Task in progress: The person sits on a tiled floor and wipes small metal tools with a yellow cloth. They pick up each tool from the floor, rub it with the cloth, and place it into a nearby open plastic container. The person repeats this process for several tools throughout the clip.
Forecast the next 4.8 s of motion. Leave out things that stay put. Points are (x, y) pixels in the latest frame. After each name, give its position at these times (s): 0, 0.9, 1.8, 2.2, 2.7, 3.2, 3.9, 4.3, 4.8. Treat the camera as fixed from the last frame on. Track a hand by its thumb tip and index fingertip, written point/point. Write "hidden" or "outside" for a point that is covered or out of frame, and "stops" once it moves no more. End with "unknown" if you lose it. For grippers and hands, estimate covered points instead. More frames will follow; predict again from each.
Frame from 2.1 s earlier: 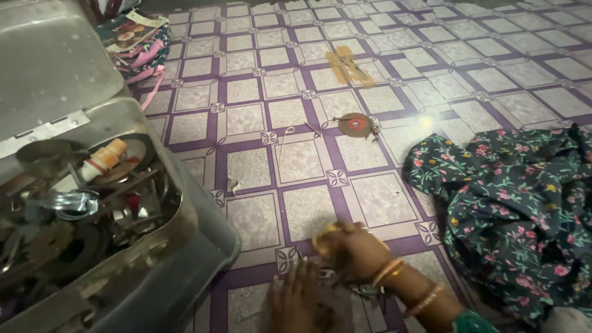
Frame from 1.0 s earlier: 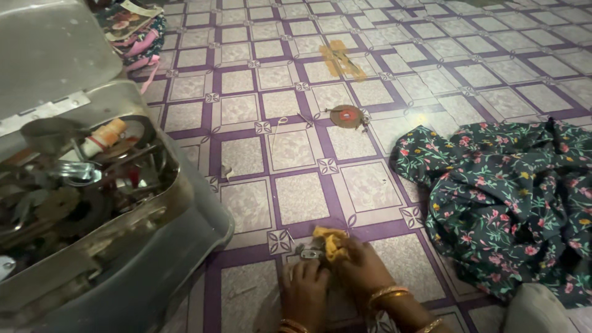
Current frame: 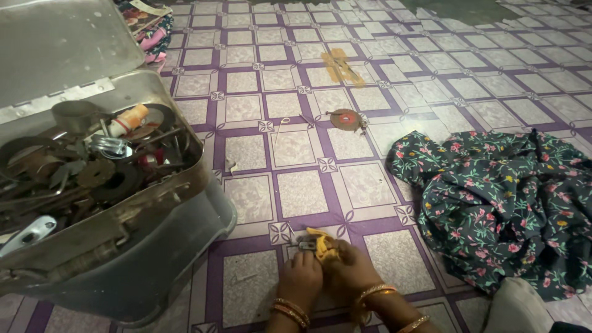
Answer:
yellow cloth: (324, 245) (304, 239) (257, 253) (287, 283) (282, 261) (262, 253) (280, 281) (275, 260) (264, 260)
small flat silver metal plate: (306, 244) (299, 254) (284, 254) (276, 254) (274, 255) (271, 254) (268, 254) (265, 259) (270, 261)
left hand: (315, 269)/(312, 268) (300, 258)/(301, 251) (260, 272)/(264, 262) (267, 269)/(270, 259) (268, 265)/(271, 257) (259, 262)/(266, 254) (256, 261)/(260, 252) (251, 260)/(267, 251) (260, 265)/(270, 250)
right hand: (326, 260)/(322, 249) (308, 244)/(308, 229) (259, 276)/(256, 253) (270, 244)/(264, 246) (269, 252)/(269, 246) (265, 269)/(264, 249) (271, 249)/(266, 247) (270, 263)/(268, 252) (268, 270)/(268, 251)

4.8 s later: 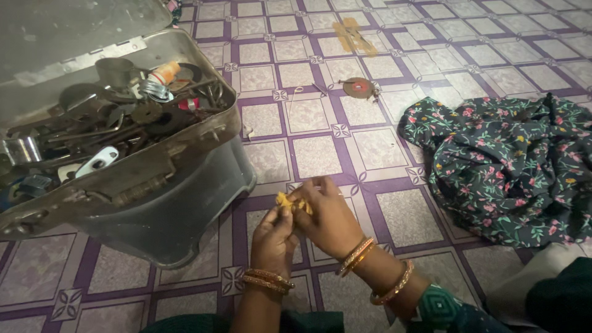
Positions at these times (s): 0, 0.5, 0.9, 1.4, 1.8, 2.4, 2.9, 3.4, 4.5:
yellow cloth: (292, 203) (301, 198) (294, 204) (289, 202) (289, 208) (293, 202) (293, 207) (293, 199) (115, 167)
small flat silver metal plate: (293, 215) (299, 216) (292, 215) (289, 212) (284, 212) (290, 213) (286, 214) (277, 206) (61, 156)
left hand: (287, 211)/(295, 200) (294, 213)/(295, 201) (288, 211)/(287, 198) (283, 208)/(284, 194) (279, 208)/(280, 194) (284, 207)/(285, 193) (282, 207)/(284, 192) (274, 209)/(274, 196) (69, 186)/(39, 164)
right hand: (296, 213)/(295, 196) (301, 208)/(303, 194) (298, 214)/(295, 198) (295, 215)/(291, 196) (289, 219)/(286, 203) (297, 216)/(293, 199) (297, 220)/(288, 202) (298, 210)/(295, 189) (102, 179)/(84, 147)

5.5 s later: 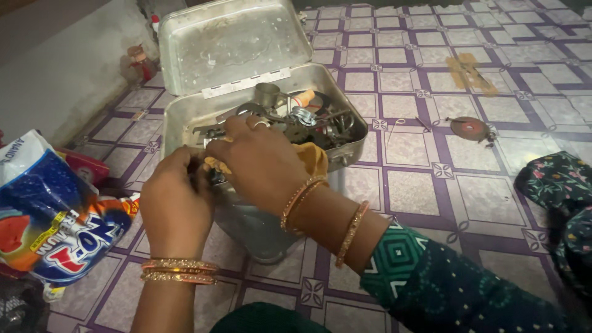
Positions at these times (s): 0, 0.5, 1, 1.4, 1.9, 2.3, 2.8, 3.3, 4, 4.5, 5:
yellow cloth: (301, 159) (299, 165) (439, 223) (443, 241) (452, 247) (448, 248) (450, 246) (458, 247) (436, 248) (423, 238) (421, 249)
left hand: (203, 168)/(202, 155) (277, 163)/(275, 143) (417, 235)/(419, 209) (420, 252)/(425, 233) (409, 266)/(412, 253) (411, 267)/(411, 256) (414, 264)/(412, 252) (417, 264)/(424, 251) (417, 252)/(415, 253) (409, 245)/(406, 245) (402, 249)/(405, 241)
right hand: (233, 167)/(216, 155) (292, 170)/(285, 148) (424, 225)/(421, 210) (438, 244)/(437, 232) (442, 262)/(444, 250) (427, 272)/(424, 256) (430, 271)/(432, 257) (435, 269)/(440, 253) (429, 249)/(428, 239) (413, 237)/(415, 238) (414, 236)/(411, 228)

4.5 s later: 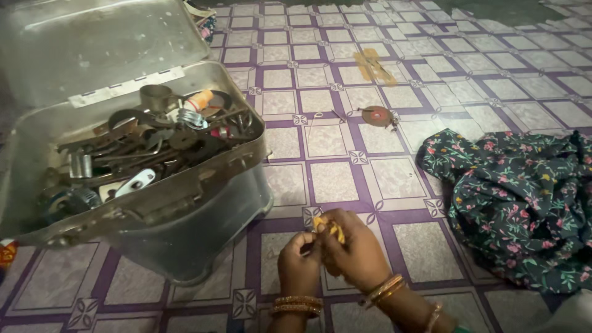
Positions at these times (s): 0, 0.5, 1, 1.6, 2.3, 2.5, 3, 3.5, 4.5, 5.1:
yellow cloth: (330, 230) (328, 243) (335, 255) (334, 257) (312, 240) (325, 246) (324, 247) (322, 254) (318, 250) (319, 258)
small dark metal part: hidden hidden (320, 239) (319, 236) (311, 235) (309, 235) (304, 235) hidden hidden (296, 234)
left hand: (321, 239)/(320, 240) (315, 245)/(318, 236) (318, 242)/(321, 236) (317, 240)/(321, 235) (308, 234)/(312, 235) (311, 237)/(313, 236) (305, 232)/(309, 231) (303, 230)/(303, 218) (298, 232)/(306, 233) (298, 229)/(306, 224)
right hand: (321, 232)/(324, 231) (320, 231)/(318, 223) (324, 223)/(319, 223) (319, 218)/(315, 218) (303, 240)/(305, 225) (317, 231)/(318, 227) (317, 237)/(315, 231) (312, 233)/(309, 232) (317, 255)/(314, 225) (316, 239)/(317, 223)

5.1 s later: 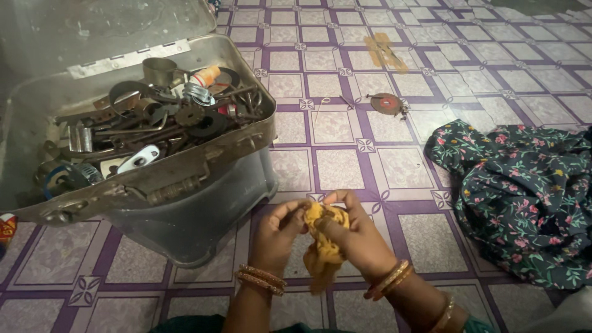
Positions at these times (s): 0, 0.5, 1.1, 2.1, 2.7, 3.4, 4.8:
yellow cloth: (326, 240) (333, 218) (310, 207) (244, 151) (332, 171) (337, 222) (324, 212)
small dark metal part: (304, 214) (293, 200) (280, 175) hidden hidden hidden hidden
small shiny metal fitting: hidden hidden hidden hidden hidden (326, 227) (305, 197)
left hand: (305, 210)/(313, 206) (299, 203)/(300, 192) (284, 180)/(272, 154) (107, 136)/(96, 127) (309, 189)/(314, 162) (316, 220)/(324, 210) (312, 205)/(306, 179)
right hand: (323, 221)/(325, 205) (339, 197)/(337, 184) (299, 187)/(294, 175) (152, 149)/(133, 129) (322, 176)/(311, 153) (333, 223)/(331, 212) (311, 196)/(313, 191)

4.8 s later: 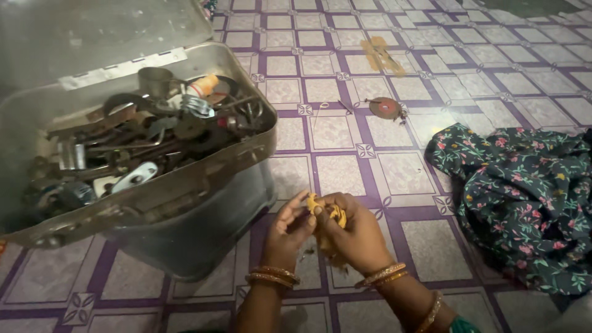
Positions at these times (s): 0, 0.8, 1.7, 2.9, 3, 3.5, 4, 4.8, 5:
yellow cloth: (328, 225) (334, 224) (329, 249) (413, 284) (412, 289) (459, 311) (449, 309) (445, 323) (454, 318)
small shiny metal fitting: (308, 208) (321, 208) (309, 231) (360, 242) (364, 246) (346, 255) hidden hidden hidden
left hand: (316, 217)/(309, 190) (325, 221)/(324, 195) (314, 257)/(306, 228) (360, 237)/(353, 225) (362, 241)/(359, 235) (340, 258)/(338, 255) (383, 291)/(373, 254) (389, 297)/(378, 250) (404, 302)/(391, 252)
right hand: (315, 208)/(316, 203) (324, 220)/(327, 208) (326, 256)/(320, 237) (405, 287)/(403, 266) (404, 291)/(402, 272) (453, 316)/(453, 292) (444, 308)/(440, 281) (432, 323)/(434, 306) (452, 313)/(450, 298)

